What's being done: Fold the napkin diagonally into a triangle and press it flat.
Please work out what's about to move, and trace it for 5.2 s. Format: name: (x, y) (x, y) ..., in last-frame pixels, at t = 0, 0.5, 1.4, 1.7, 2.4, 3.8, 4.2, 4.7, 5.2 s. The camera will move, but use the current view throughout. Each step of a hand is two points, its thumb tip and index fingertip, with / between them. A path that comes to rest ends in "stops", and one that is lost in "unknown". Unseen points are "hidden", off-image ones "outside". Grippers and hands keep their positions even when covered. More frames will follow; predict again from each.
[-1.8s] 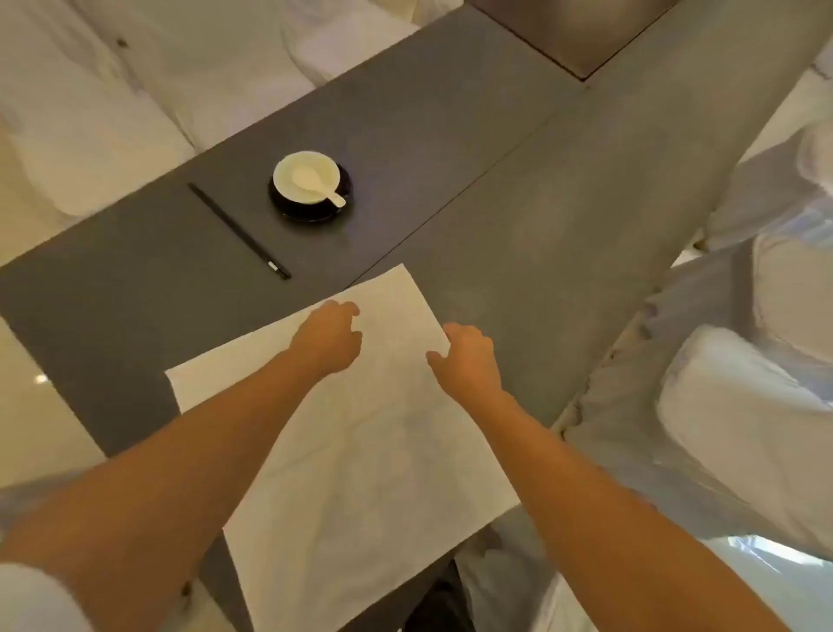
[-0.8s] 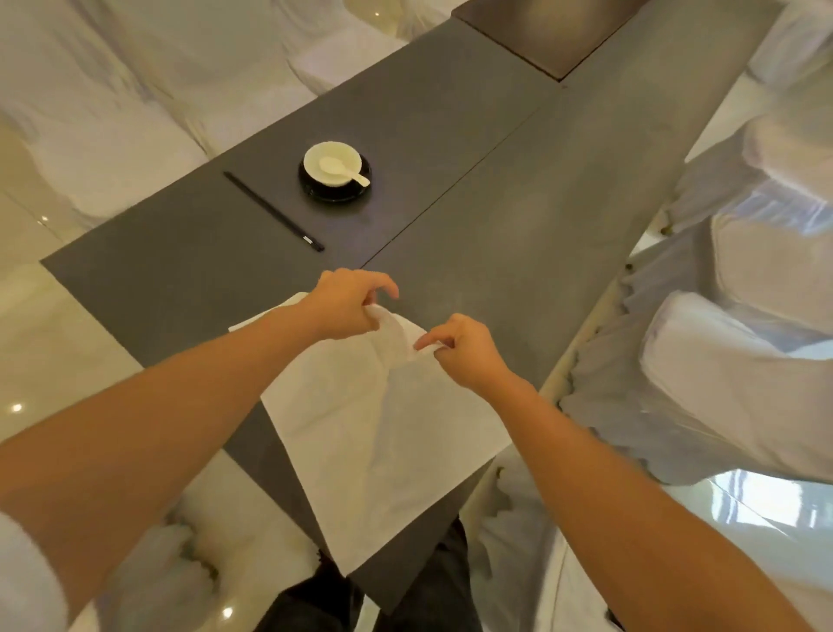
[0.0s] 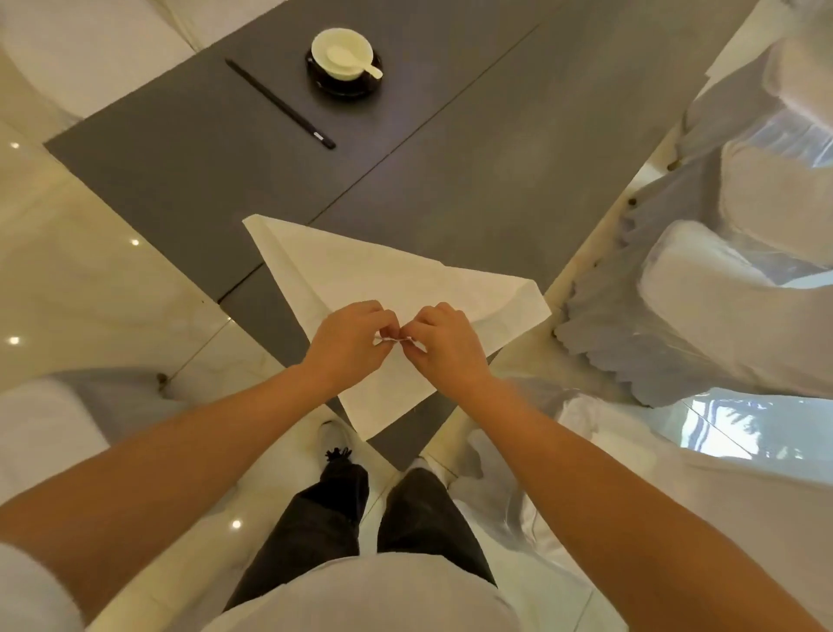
white cloth napkin: (388, 297) (388, 332) (386, 340) (387, 339) (389, 336) (390, 330) (396, 326) (398, 325) (402, 324)
left hand: (396, 338)/(395, 334) (363, 431)/(347, 435) (365, 445)/(360, 438) (362, 448)/(360, 438) (362, 441)/(358, 438) (488, 363)/(476, 350) (494, 355)/(479, 347) (482, 356)/(476, 352) (483, 350)/(483, 349)
right hand: (404, 341)/(402, 333) (385, 409)/(383, 405) (380, 446)/(380, 438) (382, 453)/(383, 449) (434, 411)/(436, 411) (539, 314)/(530, 296) (550, 310)/(535, 308) (555, 313)/(545, 311) (559, 312)/(551, 315)

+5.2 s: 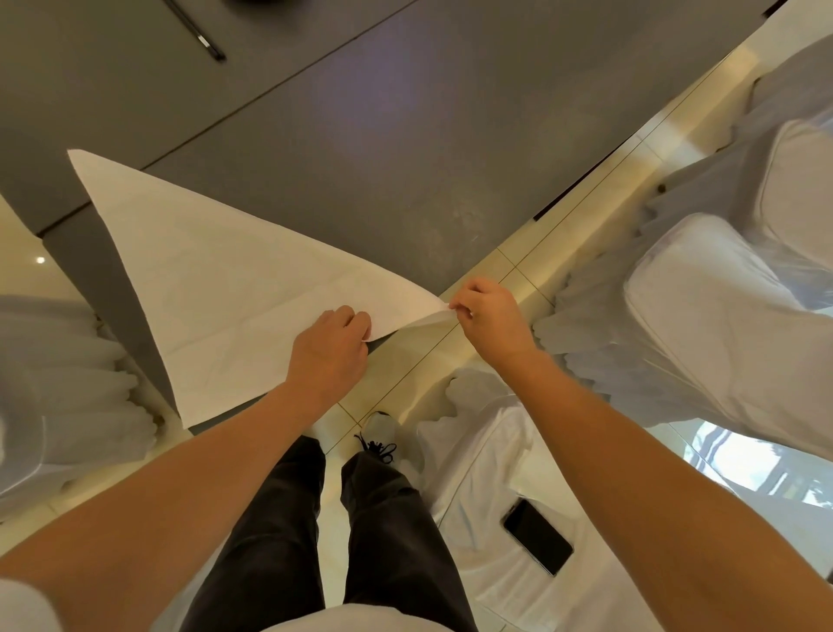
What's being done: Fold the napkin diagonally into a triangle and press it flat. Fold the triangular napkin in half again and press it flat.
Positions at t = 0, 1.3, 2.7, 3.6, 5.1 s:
white cloth napkin: (239, 292) (243, 295) (292, 298) (324, 252) (341, 255)
left hand: (353, 339)/(357, 337) (450, 322)/(444, 282) (285, 282)/(254, 242) (206, 286)/(171, 248) (146, 290)/(146, 299)
right hand: (465, 305)/(457, 307) (456, 319)/(459, 306) (280, 263)/(287, 225) (341, 210)/(355, 168) (414, 349)/(422, 348)

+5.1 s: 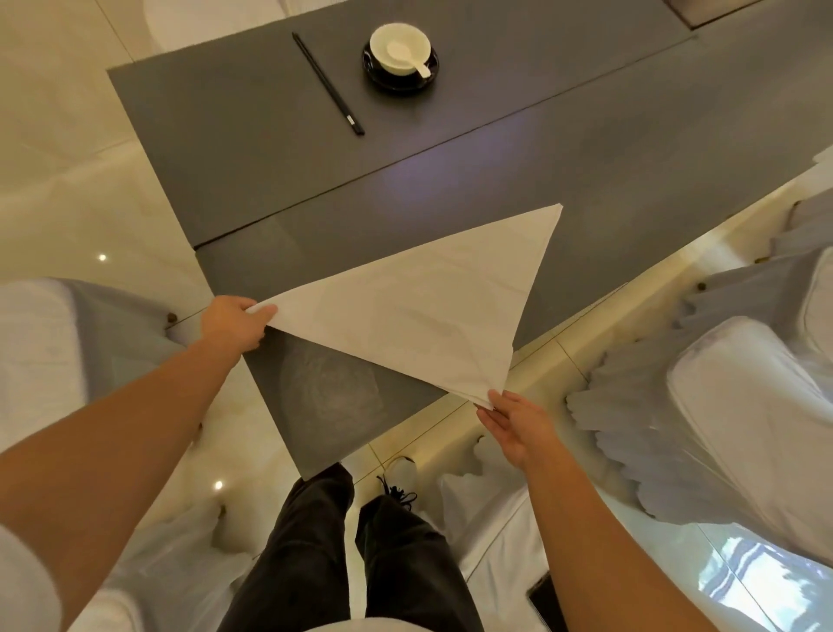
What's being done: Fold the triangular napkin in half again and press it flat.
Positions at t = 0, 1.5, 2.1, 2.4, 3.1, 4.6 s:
white cloth napkin: (436, 302) (502, 275) (494, 290) (500, 290) (488, 286) (452, 239)
left hand: (270, 305)/(264, 312) (546, 191)/(539, 192) (527, 196)/(525, 196) (528, 200)/(521, 206) (435, 255)/(438, 271) (391, 253)/(381, 232)
right hand: (487, 396)/(490, 396) (563, 344)/(551, 338) (530, 223)/(535, 226) (536, 217)/(538, 224) (512, 208)/(515, 217) (458, 277)/(468, 259)

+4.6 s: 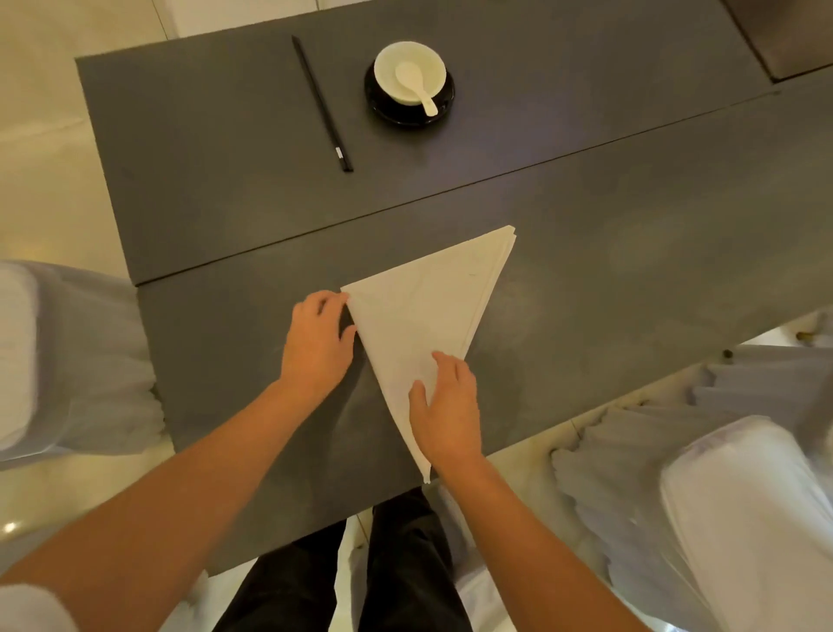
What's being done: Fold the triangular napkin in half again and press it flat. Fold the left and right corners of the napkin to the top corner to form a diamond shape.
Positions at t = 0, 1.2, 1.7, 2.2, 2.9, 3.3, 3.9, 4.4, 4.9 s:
white cloth napkin: (423, 323) (359, 317) (358, 318) (359, 315) (368, 318) (371, 323) (369, 324) (367, 326) (351, 295)
left hand: (352, 327)/(344, 299) (331, 434)/(305, 385) (304, 433)/(314, 386) (296, 419)/(308, 387) (436, 389)/(453, 346) (341, 274)/(340, 232) (338, 408)/(336, 375) (321, 402)/(317, 383) (311, 377)/(314, 372)
right hand: (418, 376)/(437, 351) (417, 392)/(436, 350) (417, 417)/(449, 385) (359, 410)/(378, 372) (421, 391)/(451, 351) (414, 390)/(449, 348) (475, 389)/(464, 359) (477, 352)/(471, 356) (323, 196)/(338, 217)

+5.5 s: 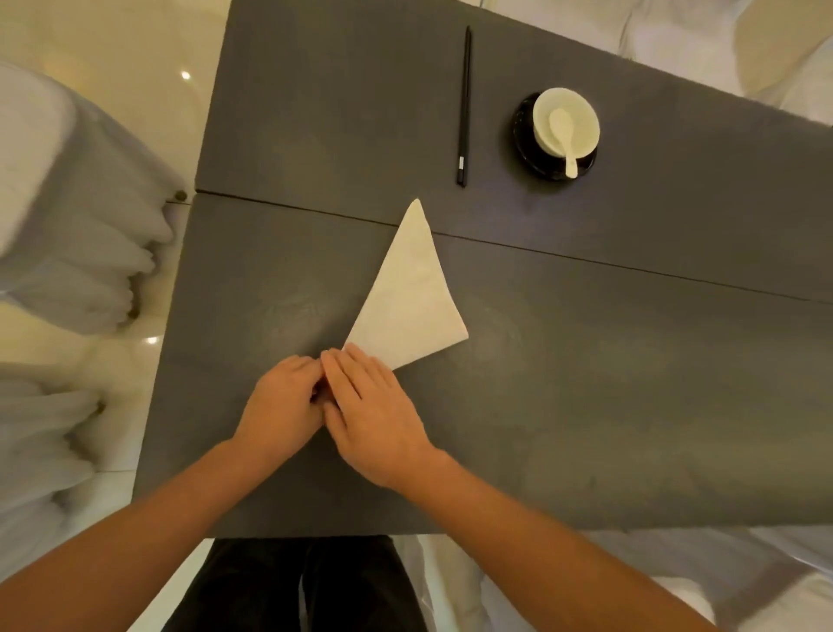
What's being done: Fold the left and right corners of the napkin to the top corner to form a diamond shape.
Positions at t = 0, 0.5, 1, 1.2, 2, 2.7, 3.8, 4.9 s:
white cloth napkin: (406, 306) (406, 312) (409, 312) (409, 308) (398, 303) (404, 313) (435, 339) (413, 374)
left hand: (325, 393)/(332, 380) (340, 380)/(336, 381) (340, 375)/(338, 377) (343, 378)/(350, 346) (340, 364)/(329, 369) (368, 425)/(362, 428) (435, 394)/(461, 360) (421, 445)/(369, 392)
right hand: (328, 400)/(331, 355) (455, 356)/(488, 324) (421, 387)/(430, 342) (428, 374)/(426, 340) (388, 301)/(372, 269) (355, 330)/(377, 287) (387, 418)/(416, 358) (478, 392)/(499, 367)

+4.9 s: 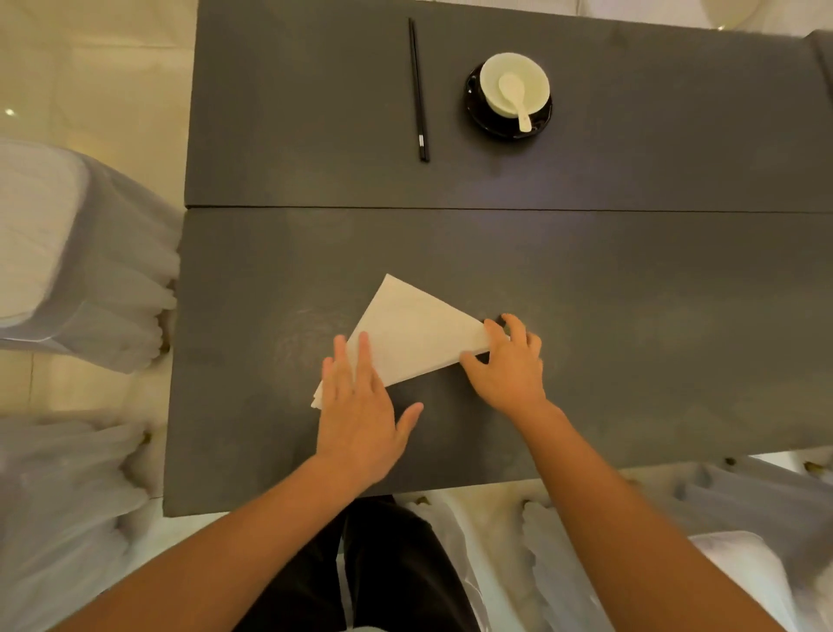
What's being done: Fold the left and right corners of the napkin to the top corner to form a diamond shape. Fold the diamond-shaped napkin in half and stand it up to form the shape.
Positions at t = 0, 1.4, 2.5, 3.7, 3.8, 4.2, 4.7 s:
white cloth napkin: (404, 339) (413, 357) (410, 356) (376, 370) (376, 370) (373, 370) (371, 320)
left hand: (417, 400)/(365, 362) (397, 328)/(406, 287) (441, 392)/(459, 356) (377, 396)/(350, 343) (368, 399)/(350, 349) (346, 421)/(326, 376) (370, 420)/(353, 377)
right hand: (468, 347)/(488, 322) (383, 403)/(381, 394) (380, 442)/(375, 412) (340, 378)/(349, 335) (335, 388)/(351, 335) (342, 391)/(357, 337) (364, 381)/(354, 336)

